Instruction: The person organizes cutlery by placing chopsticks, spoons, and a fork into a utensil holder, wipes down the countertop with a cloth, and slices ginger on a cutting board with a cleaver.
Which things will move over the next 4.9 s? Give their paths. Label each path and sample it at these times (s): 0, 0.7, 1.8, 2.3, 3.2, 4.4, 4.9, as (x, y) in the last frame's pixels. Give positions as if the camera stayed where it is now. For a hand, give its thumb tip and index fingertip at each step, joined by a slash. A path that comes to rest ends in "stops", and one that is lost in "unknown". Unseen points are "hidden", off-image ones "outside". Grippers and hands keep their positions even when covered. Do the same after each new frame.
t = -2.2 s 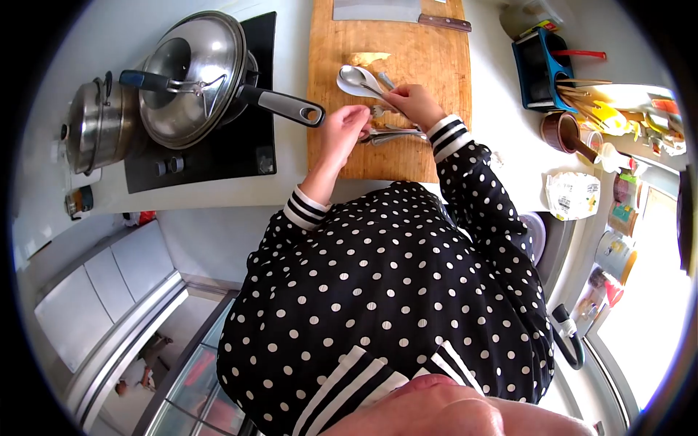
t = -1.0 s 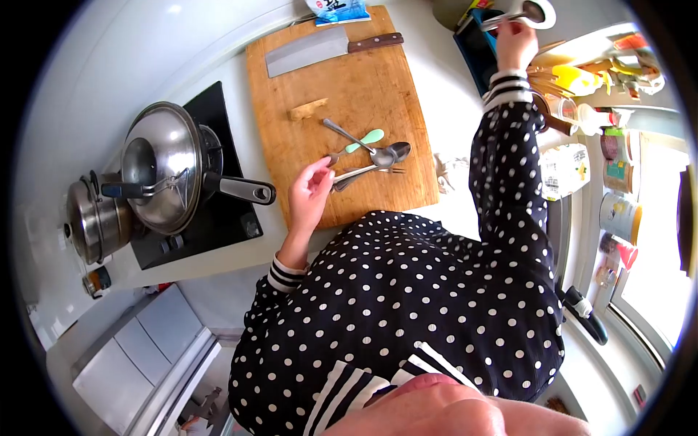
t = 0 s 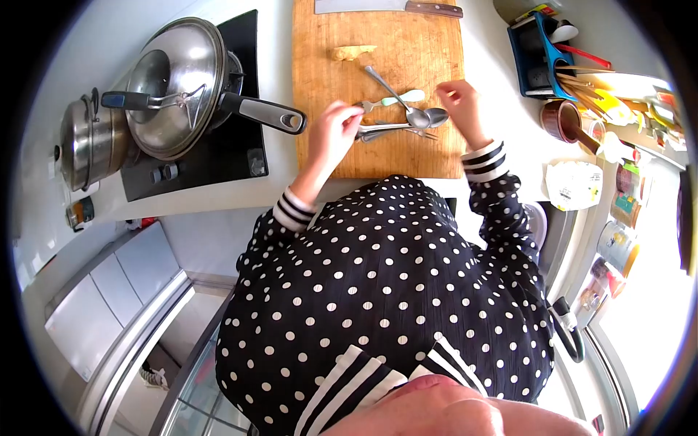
small thin-handled steel spoon: (398, 98) (385, 118) (395, 161) (391, 163) (431, 143) (426, 150) (448, 115)
steel spoon: (374, 129) (374, 129) (374, 129) (374, 129) (440, 107) (427, 127) (419, 110)
large steel spoon: (419, 122) (419, 122) (419, 122) (419, 122) (402, 123) (403, 110) (418, 107)
steel fork: (406, 129) (406, 129) hidden hidden (399, 155) hidden hidden
left hand: (359, 118)/(361, 109) (398, 93)/(399, 96) (320, 150)/(313, 139) (320, 165)/(315, 154) (390, 139)/(388, 130) (402, 128)/(399, 126) (419, 130)/(416, 128)
right hand: (439, 92)/(440, 88) (413, 181)/(414, 180) (397, 142)/(382, 125) (400, 158)/(387, 143) (439, 132)/(431, 131) (429, 136)/(421, 137) (430, 118)/(424, 116)

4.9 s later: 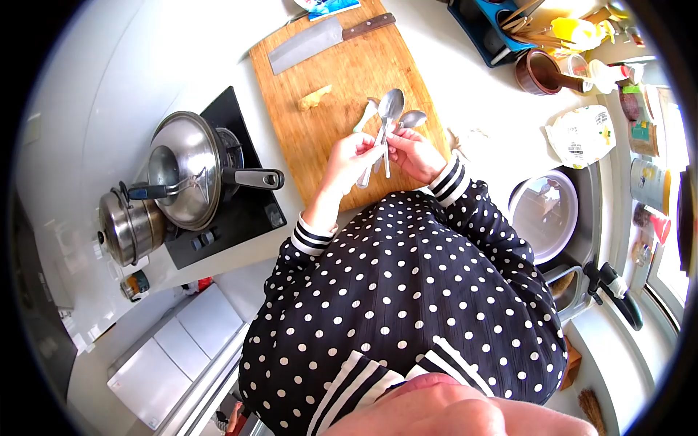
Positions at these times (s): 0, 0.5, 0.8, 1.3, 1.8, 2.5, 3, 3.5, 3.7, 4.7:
steel spoon: (388, 126) (394, 108) hidden hidden hidden hidden hidden hidden hidden hidden
large steel spoon: (382, 125) (384, 102) (384, 89) outside outside hidden hidden hidden hidden hidden
small fork with mint-green handle: (363, 121) (363, 121) (363, 121) (363, 121) (363, 121) (368, 130) outside hidden hidden hidden
crumpled soiled wipe: (464, 142) (464, 142) (464, 142) (464, 142) (464, 142) (464, 142) (464, 142) (464, 142) (457, 142) (499, 174)
left hand: (382, 148)/(380, 147) (379, 134)/(372, 131) (384, 127)/(378, 121) (369, 135)/(363, 115) (336, 146)/(328, 133) (325, 155)/(315, 144) (328, 159)/(321, 149) (323, 168)/(315, 157) (329, 167)/(322, 157) (558, 193)/(562, 184)
right hand: (389, 133)/(384, 134) (378, 118)/(372, 124) (380, 109)/(378, 114) outside outside (365, 134)/(356, 128) outside (447, 88)/(448, 74) (459, 147)/(459, 128) (576, 148)/(578, 152)

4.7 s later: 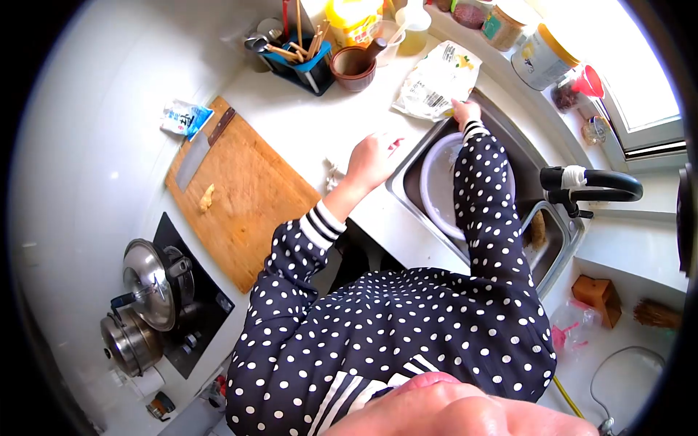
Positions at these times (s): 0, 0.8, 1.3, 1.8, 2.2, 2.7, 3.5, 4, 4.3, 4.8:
white pack of wet wipes: (438, 82) (419, 112) (421, 113) (418, 112) (421, 112) (423, 112) (416, 112) (420, 111) (418, 113) (412, 114)
clean white wet wipe: hidden hidden hidden hidden hidden hidden hidden hidden (413, 97) (409, 60)
left hand: (401, 148)/(402, 137) (418, 127)/(411, 115) (425, 111)/(413, 111) (413, 100)/(416, 96) (417, 108)/(416, 109) (412, 113)/(412, 108) (410, 93)/(409, 96) (422, 110)/(418, 99) (409, 89)/(410, 91) (400, 30)/(405, 35)
right hand: (446, 99)/(456, 101) (426, 127)/(425, 134) (428, 133)/(428, 138) (432, 111)/(432, 108) (441, 118)/(461, 121) (431, 129)/(438, 131) (426, 122)/(433, 126) stops

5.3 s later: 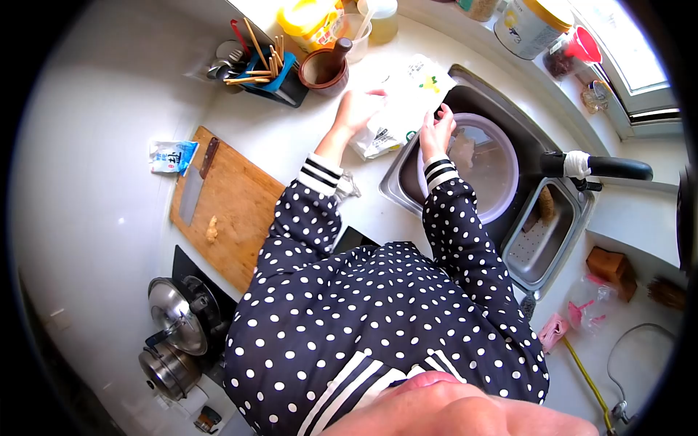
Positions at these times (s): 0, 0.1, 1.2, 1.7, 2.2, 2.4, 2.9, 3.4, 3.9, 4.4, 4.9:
white pack of wet wipes: (400, 106) (400, 106) (390, 110) (409, 64) (398, 62) stops
clean white wet wipe: (380, 111) (384, 124) (377, 134) (352, 168) (359, 213) (361, 244) (315, 313) (294, 337) (295, 324) (323, 297) (373, 267)
crumpled soiled wipe: (347, 186) (347, 186) (347, 186) (347, 186) (347, 186) (347, 186) (332, 181) (340, 191) (350, 202) (360, 215) (360, 215)
left hand: (388, 105)/(386, 95) (390, 124)/(392, 111) (373, 137)/(372, 119) (350, 158)/(336, 143) (345, 197)/(348, 189) (336, 230)/(332, 220) (296, 307)/(298, 301) (270, 331)/(276, 331) (287, 317)/(285, 308) (320, 276)/(327, 279) (385, 254)/(387, 245)
right hand: (426, 109)/(443, 106) (427, 109)/(445, 108) (415, 103)/(421, 112) (427, 67)/(431, 68) (361, 122)/(369, 101) (349, 236)/(343, 231) (328, 195)/(321, 187) (276, 306)/(263, 310) (370, 200)/(373, 194) (469, 267)/(478, 254) (564, 288)/(570, 288)

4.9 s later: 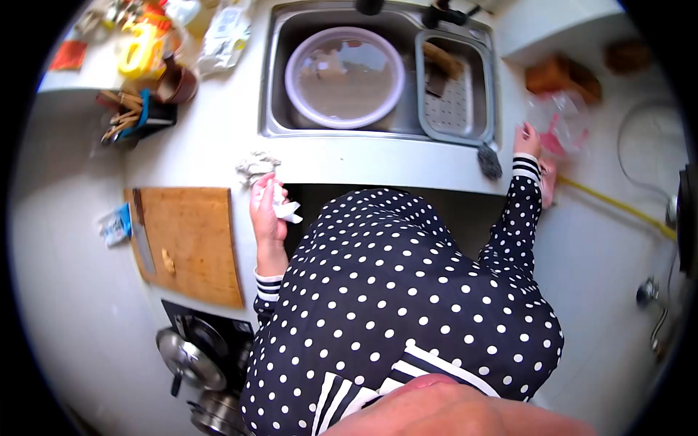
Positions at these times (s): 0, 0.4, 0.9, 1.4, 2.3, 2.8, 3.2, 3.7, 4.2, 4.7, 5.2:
clean white wet wipe: (280, 204) (294, 183) (231, 141) (236, 157) stops
beige-grey dishcloth: (329, 63) (326, 66) (349, 79) (347, 89) (337, 57) (344, 77) (339, 83) (333, 87) (323, 67) (343, 69) (344, 58)
left hand: (270, 181)/(271, 174) (284, 161)/(281, 153) (236, 135)/(226, 129) (296, 77)/(293, 90) (300, 59)/(316, 60) (309, 77)/(308, 84) (305, 75)/(321, 79) (301, 48)/(335, 55) (346, 82)/(348, 70) (347, 75)/(350, 75) (345, 64)/(335, 69)
right hand: (515, 126)/(522, 123) (339, 77)/(326, 70) (347, 57)/(351, 54) (340, 72)/(346, 72) (316, 51)/(318, 50) (338, 71)/(344, 65) (334, 87)/(335, 79) (318, 64)/(317, 64) (312, 66)/(316, 59) (327, 66)/(320, 47) (309, 51)/(312, 49)

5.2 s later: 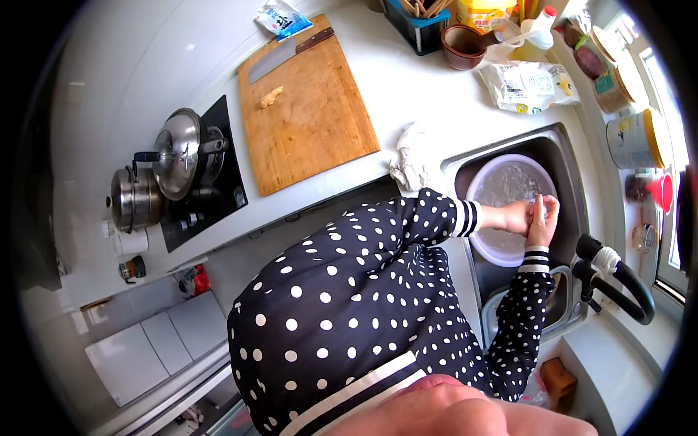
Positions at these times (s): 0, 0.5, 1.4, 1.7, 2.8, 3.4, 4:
beige-grey dishcloth: (534, 216) (542, 214) (532, 228) (534, 232) (262, 225) (299, 214) (364, 251)
left hand: (533, 232)/(527, 224) (536, 241)/(529, 238) (531, 234)/(523, 223) (520, 236)/(523, 220) (270, 229)/(262, 219) (307, 224)/(304, 201) (367, 265)/(368, 239)
right hand: (540, 197)/(541, 198) (543, 214)/(553, 194) (555, 218)/(548, 217) (572, 226)/(556, 216) (292, 138)/(292, 133) (448, 284)/(451, 282) (535, 410)/(538, 411)

